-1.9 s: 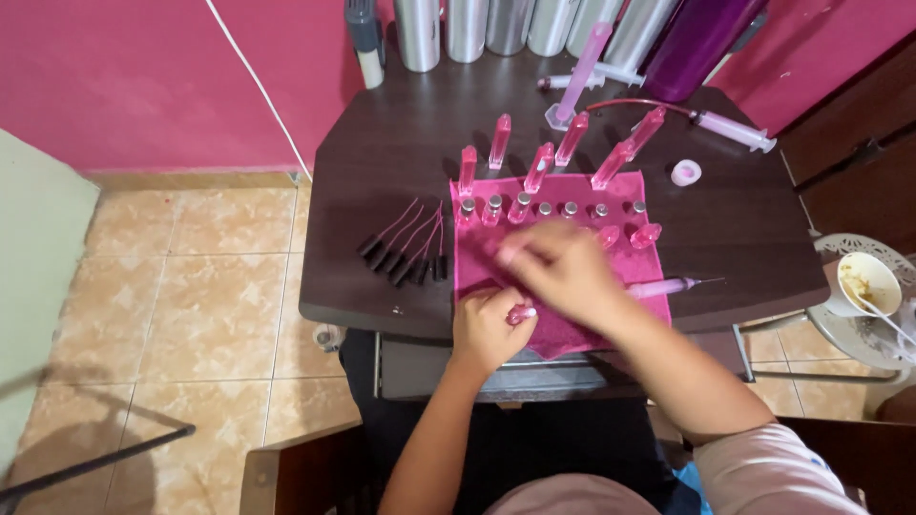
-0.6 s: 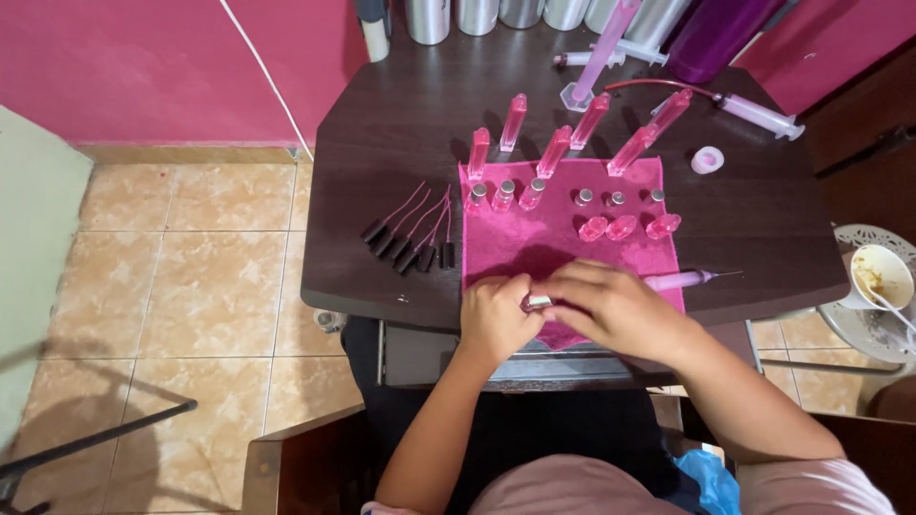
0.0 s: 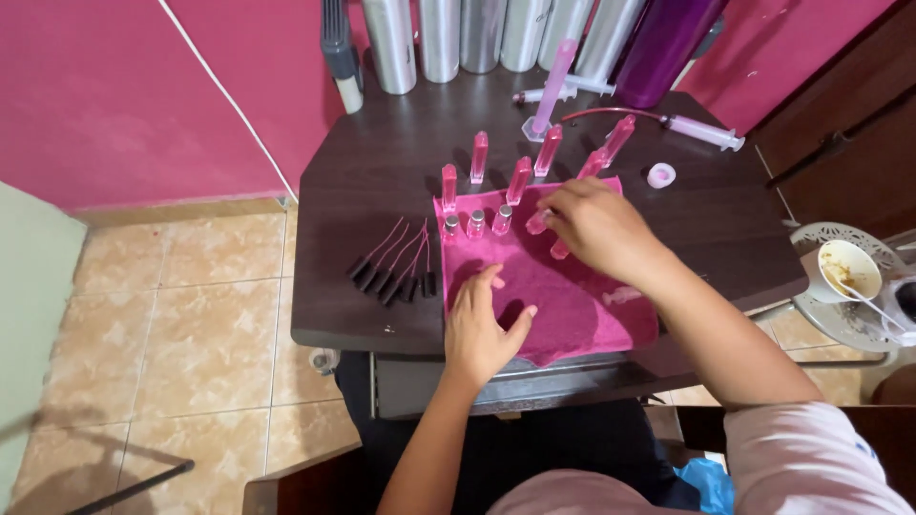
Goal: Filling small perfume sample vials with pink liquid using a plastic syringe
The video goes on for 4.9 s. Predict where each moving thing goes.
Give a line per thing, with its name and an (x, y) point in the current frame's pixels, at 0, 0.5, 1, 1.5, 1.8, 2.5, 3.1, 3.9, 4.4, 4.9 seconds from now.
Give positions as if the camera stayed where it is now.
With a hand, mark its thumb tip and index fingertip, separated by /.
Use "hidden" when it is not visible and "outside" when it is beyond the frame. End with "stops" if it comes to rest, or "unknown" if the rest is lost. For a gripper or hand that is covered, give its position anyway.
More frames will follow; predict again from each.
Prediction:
small silver vial cap: (548, 213) (530, 209) stops
small pink glass vial: (560, 249) (566, 243) (524, 304) (528, 297) (532, 301) (530, 302) (531, 304) (525, 312) stops
plastic syringe with needle: (624, 295) (624, 295) (624, 295) (698, 275) (611, 241) (596, 248) (560, 261) (545, 263) (535, 265) (557, 258)
left hand: (529, 309)/(500, 266) (529, 310)/(502, 268) (537, 316)/(526, 297) (531, 308)/(524, 285) (532, 313)/(518, 289) (532, 316)/(520, 297) (525, 314)/(520, 292) (551, 249)/(568, 246) (530, 215)/(551, 215) (532, 179)/(547, 179)
right hand: (545, 224)/(546, 209) (564, 255)/(558, 229) (549, 311)/(538, 282) (692, 276)/(679, 272) (646, 210)/(637, 203) (634, 223)/(621, 211) (572, 245)/(543, 218) (529, 266)/(507, 260) (535, 274)/(506, 289) (533, 264)/(517, 282)

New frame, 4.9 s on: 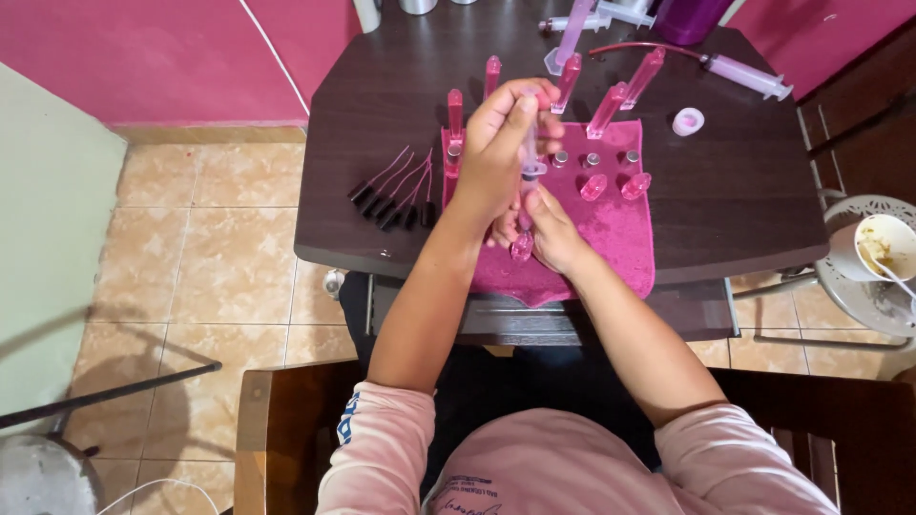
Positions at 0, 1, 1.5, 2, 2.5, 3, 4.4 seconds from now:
plastic syringe with needle: (530, 169) (522, 161) (522, 162) (523, 162) (522, 161) (521, 162) (531, 194)
left hand: (534, 100)/(550, 101) (527, 87)/(545, 93) (529, 87)/(547, 93) (530, 86)/(547, 92) (531, 85)/(547, 94) (529, 87)/(544, 93) (454, 133)/(521, 196)
right hand: (530, 194)/(515, 214) (520, 186)/(503, 199) (518, 187)/(499, 202) (522, 187)/(499, 203) (521, 186)/(501, 201) (519, 187)/(504, 204) (523, 251)/(534, 232)

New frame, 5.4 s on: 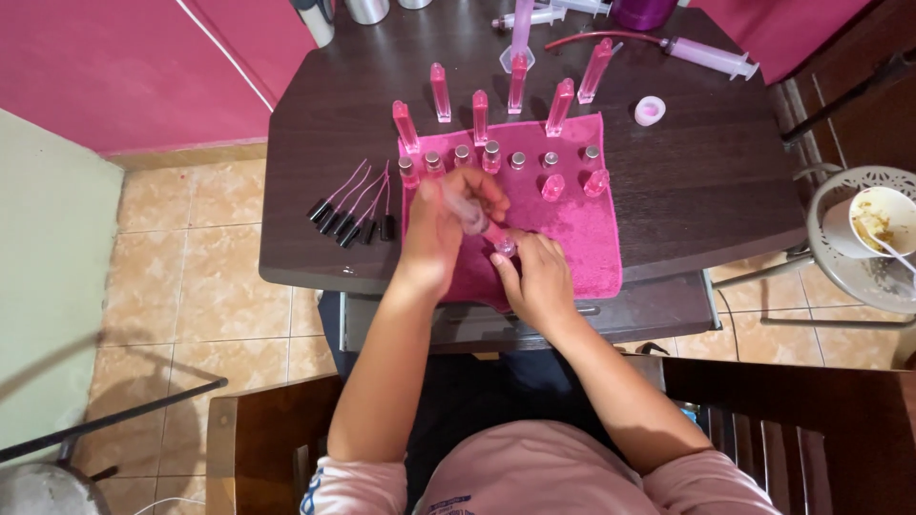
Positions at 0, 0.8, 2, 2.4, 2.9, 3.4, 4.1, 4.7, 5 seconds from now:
plastic syringe with needle: (471, 216) (446, 198) (450, 183) (456, 192) (461, 197) (461, 198) (459, 193) (450, 185) (457, 194)
left hand: (417, 178)/(493, 192) (402, 164)/(470, 193) (422, 141)/(463, 166) (434, 153)/(473, 169) (439, 160)/(472, 169) (443, 164)/(474, 170) (437, 160)/(470, 167) (426, 153)/(459, 161) (437, 164)/(467, 170)

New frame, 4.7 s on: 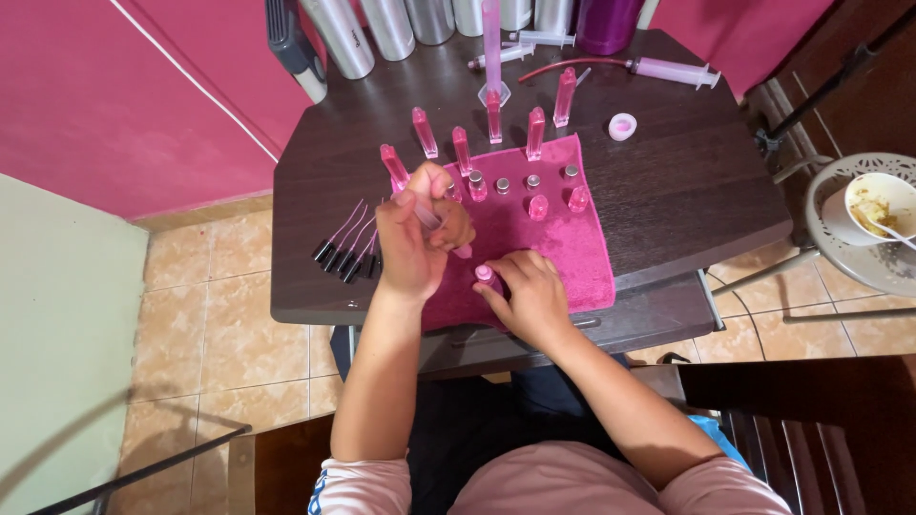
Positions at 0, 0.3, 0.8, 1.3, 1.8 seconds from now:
plastic syringe with needle: (429, 217) (439, 225) (446, 229) (447, 230) (421, 257)
left hand: (404, 191)/(437, 195) (416, 199)/(447, 202) (433, 200)/(453, 205) (441, 209)/(452, 209) (412, 244)/(417, 234)

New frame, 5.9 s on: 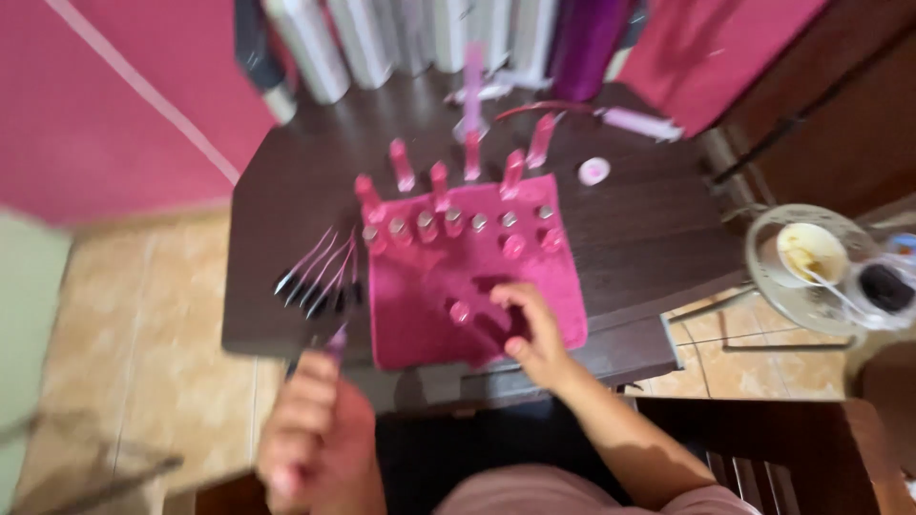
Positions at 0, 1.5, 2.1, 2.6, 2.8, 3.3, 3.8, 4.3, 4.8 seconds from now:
plastic syringe with needle: (332, 351) (432, 289) (440, 289) (437, 292) (432, 290) (450, 284) (447, 287) (438, 287) (452, 278)
left hand: (281, 452)/(319, 459) (420, 280)/(440, 288) (439, 286)/(453, 303) (432, 286)/(458, 297) (425, 282)/(449, 287) (444, 281)/(470, 283) (442, 286)/(464, 294) (435, 283)/(449, 286) (467, 298)/(459, 270)
right hand: (511, 340)/(495, 293) (459, 324)/(455, 303) (465, 323)/(460, 310) (462, 318)/(460, 307) (459, 320)/(454, 305) (460, 316)/(458, 300) (465, 320)/(463, 308) (462, 318)/(460, 308) (445, 295)/(451, 234)

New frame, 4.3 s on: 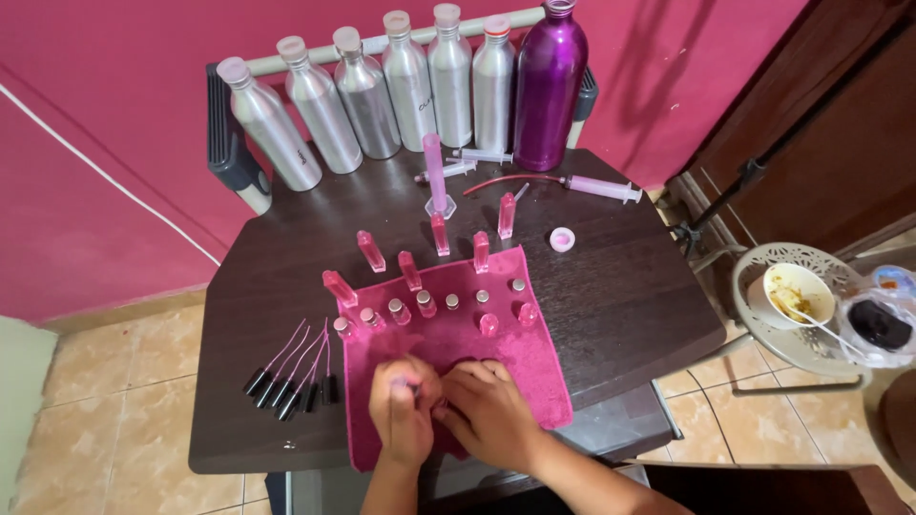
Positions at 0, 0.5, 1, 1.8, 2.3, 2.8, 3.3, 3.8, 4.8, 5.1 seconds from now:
small pink glass vial: (438, 408) (433, 404) (428, 401) (423, 401) (422, 399) (426, 394) (417, 413) (413, 419) (426, 427) (420, 439)
plastic syringe with needle: (406, 385) (420, 374) (416, 368) (434, 360) (438, 345) (451, 345) (450, 360) (456, 355) (506, 392) (502, 407)
left hand: (402, 382)/(419, 381) (440, 391)/(429, 362) (442, 410)/(424, 393) (430, 402)/(416, 385) (430, 402)/(416, 384) (431, 408)/(423, 381) (421, 427)/(425, 403) (440, 423)/(412, 394) (450, 431)/(426, 415) (446, 444)/(425, 426)
right hand: (438, 410)/(436, 399) (411, 396)/(412, 332) (423, 351)/(411, 347) (449, 334)/(426, 318) (453, 322)/(434, 300) (477, 327)/(458, 326) (487, 327)/(474, 340) (499, 312)/(465, 294) (566, 390)/(550, 382) (545, 413)/(554, 392)

